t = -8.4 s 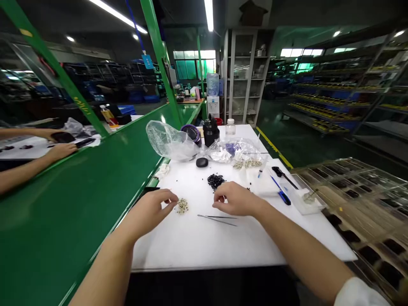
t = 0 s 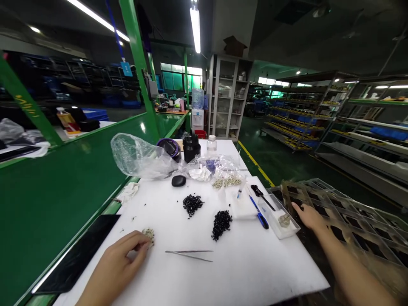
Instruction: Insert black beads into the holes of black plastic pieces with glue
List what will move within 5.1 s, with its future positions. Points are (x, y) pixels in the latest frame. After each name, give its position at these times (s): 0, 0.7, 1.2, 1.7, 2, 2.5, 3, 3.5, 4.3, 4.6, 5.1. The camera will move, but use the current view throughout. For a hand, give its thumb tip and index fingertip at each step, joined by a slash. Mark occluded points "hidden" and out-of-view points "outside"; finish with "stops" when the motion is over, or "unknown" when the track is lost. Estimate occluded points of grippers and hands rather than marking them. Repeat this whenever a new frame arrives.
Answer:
bunch of black plastic pieces: (297, 203) (237, 208) (167, 213) (164, 224) (165, 225) (169, 220) stops
black plastic piece with holes: hidden hidden hidden hidden hidden (160, 219) (172, 270) (172, 270) (202, 229) (206, 240) (208, 245)
metal tweezers: (189, 254) (189, 254) (189, 254) (189, 254) (189, 254) (202, 259) (251, 252) (248, 232) stops
syringe with blue tip: (241, 189) (241, 189) (241, 189) (241, 189) (241, 189) (241, 189) (241, 189) (241, 189) (252, 177) (223, 199) (220, 208)
left hand: (149, 243)/(151, 245) (139, 247)/(143, 251) (112, 246)/(122, 250) (123, 246)/(130, 250) (131, 247)/(139, 242) (153, 220)/(159, 224) (154, 279)/(169, 274) (167, 276)/(176, 257) (205, 225)/(204, 215) (209, 236)/(210, 228) (211, 240)/(210, 233)

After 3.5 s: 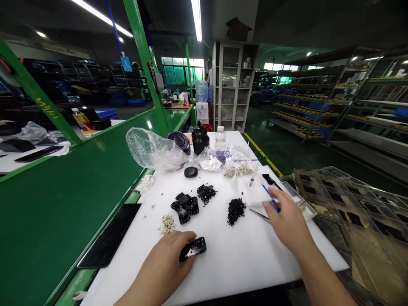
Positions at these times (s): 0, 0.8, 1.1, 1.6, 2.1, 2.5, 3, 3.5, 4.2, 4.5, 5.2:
black plastic piece with holes: (193, 248) (218, 213) (223, 223) (226, 227) (226, 227) (227, 226) (224, 222) (224, 223) (224, 223) (224, 223) (209, 242)
syringe with blue tip: (254, 176) (265, 163) (241, 183) (239, 192) (240, 193) (241, 192) (246, 194) (244, 195) (243, 195) (243, 196) (262, 180)
left hand: (189, 253)/(196, 238) (221, 210)/(219, 201) (226, 219)/(226, 212) (228, 222)/(226, 216) (229, 222)/(227, 217) (229, 221)/(227, 215) (225, 218)/(222, 213) (226, 218)/(223, 213) (225, 219)/(223, 213) (225, 219)/(224, 214) (207, 241)/(206, 243)
right hand: (266, 199)/(267, 186) (259, 166)/(260, 157) (263, 167)/(241, 195) (242, 177)/(238, 205) (241, 178)/(238, 203) (244, 175)/(237, 203) (262, 178)/(242, 203) (248, 178)/(239, 204) (246, 177)/(238, 205) (240, 181)/(236, 207) (251, 183)/(257, 174)

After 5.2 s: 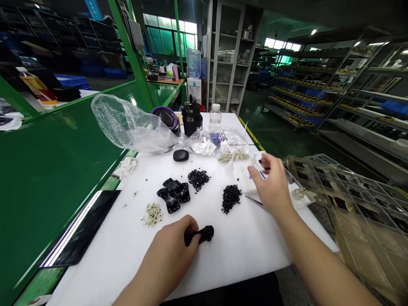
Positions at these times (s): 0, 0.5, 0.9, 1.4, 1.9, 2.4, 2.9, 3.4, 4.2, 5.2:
black plastic piece with holes: (201, 235) (209, 226) (210, 231) (205, 222) (198, 212) (198, 217) (199, 221) stops
white glue bottle: (240, 173) (240, 173) (240, 173) (240, 173) (240, 173) (235, 169) (232, 176) (242, 195) (233, 193) (232, 193)
left hand: (198, 233)/(197, 236) (209, 228)/(209, 234) (207, 231)/(215, 234) (205, 225)/(212, 229) (209, 204)/(206, 205) (209, 206)/(207, 208) (210, 210)/(210, 212) (212, 214)/(212, 216) stops
right hand: (249, 170)/(256, 160) (243, 203)/(239, 207) (243, 204)/(241, 207) (242, 205)/(240, 209) (247, 208)/(248, 211) (232, 173)/(235, 163) (234, 172)/(225, 162) (234, 206)/(229, 192) (231, 196)/(227, 192) (237, 200)/(229, 196)

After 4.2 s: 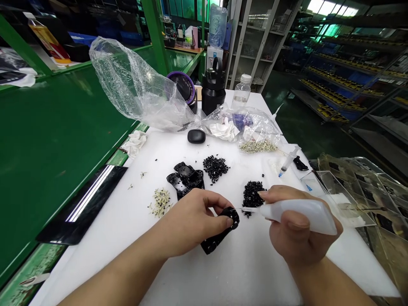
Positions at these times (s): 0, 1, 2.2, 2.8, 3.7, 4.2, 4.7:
black plastic piece with holes: (221, 230) (220, 229) (219, 229) (220, 229) (220, 227) (218, 216) (217, 206)
white glue bottle: (298, 215) (309, 224) (306, 154) (265, 158) (253, 158) stops
small black bead: hidden hidden hidden hidden (265, 203) (247, 177) (246, 183)
left hand: (237, 222)/(236, 222) (238, 221)/(235, 220) (236, 217)/(234, 218) (235, 219)/(235, 219) (237, 217)/(234, 218) (234, 207)/(231, 204) (229, 196)/(225, 194)
right hand: (288, 216)/(269, 201) (298, 226)/(277, 210) (298, 151)/(287, 140) (261, 167)/(260, 159) (269, 205)/(269, 211) (247, 177)/(240, 176) (248, 181)/(242, 180)

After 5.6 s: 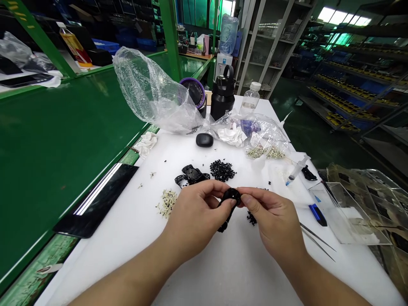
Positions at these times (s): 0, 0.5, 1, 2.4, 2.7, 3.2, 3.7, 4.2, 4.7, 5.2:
black plastic piece with holes: (228, 207) (229, 204) (227, 206) (227, 200) (227, 204) (224, 202) stops
left hand: (235, 199)/(232, 196) (235, 202)/(237, 194) (234, 198)/(228, 193) (232, 199)/(227, 198) (233, 201)/(228, 198) (233, 204)/(230, 202) stops
right hand: (242, 196)/(237, 189) (247, 192)/(239, 189) (247, 193)/(239, 191) (235, 195)/(231, 195) (235, 199)/(234, 202) (233, 203)/(233, 205) (232, 205)/(232, 208) (230, 199)/(229, 206) (234, 200)/(229, 205) (233, 204)/(230, 208)

